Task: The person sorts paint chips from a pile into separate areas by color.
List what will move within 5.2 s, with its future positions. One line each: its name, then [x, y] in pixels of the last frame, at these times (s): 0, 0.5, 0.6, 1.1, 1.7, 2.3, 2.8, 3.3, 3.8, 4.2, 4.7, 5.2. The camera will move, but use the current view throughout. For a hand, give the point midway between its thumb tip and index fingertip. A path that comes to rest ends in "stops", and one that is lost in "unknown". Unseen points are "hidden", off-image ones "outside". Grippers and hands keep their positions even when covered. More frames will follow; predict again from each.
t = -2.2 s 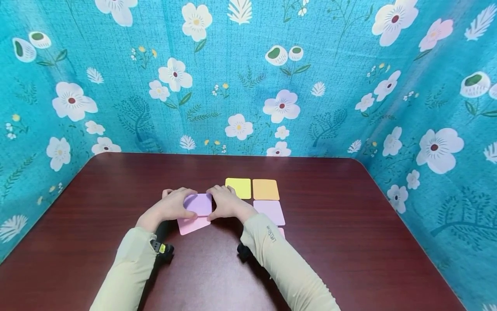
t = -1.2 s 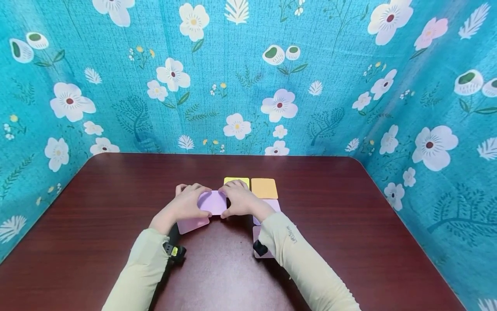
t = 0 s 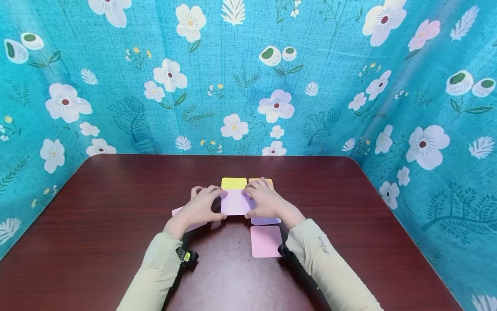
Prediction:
light purple paint chip: [235, 203] [248, 206] [250, 207] [257, 210] [266, 211] stops
left hand: [231, 205] [242, 210] [244, 211] [253, 214] [260, 216] [260, 216] [253, 213] [228, 209] [204, 213] [191, 217] [187, 221] [187, 222]
right hand: [248, 205] [259, 209] [260, 209] [268, 212] [275, 214] [276, 216] [267, 213] [249, 212] [230, 213] [215, 214] [204, 213] [202, 216]

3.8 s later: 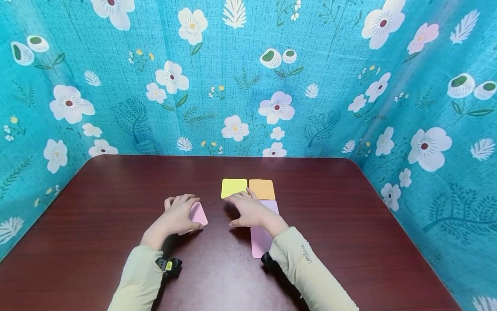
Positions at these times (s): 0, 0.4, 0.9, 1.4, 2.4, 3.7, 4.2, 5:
pink paint chip: [196, 217] [196, 217] [190, 217] [192, 216] [191, 217] [214, 215] [224, 215] [244, 217]
left hand: [205, 213] [192, 217] [188, 221] [188, 222] [190, 221] [213, 218] [223, 217] [240, 219]
right hand: [230, 213] [216, 214] [205, 214] [203, 216] [201, 217] [223, 215] [233, 214] [253, 217]

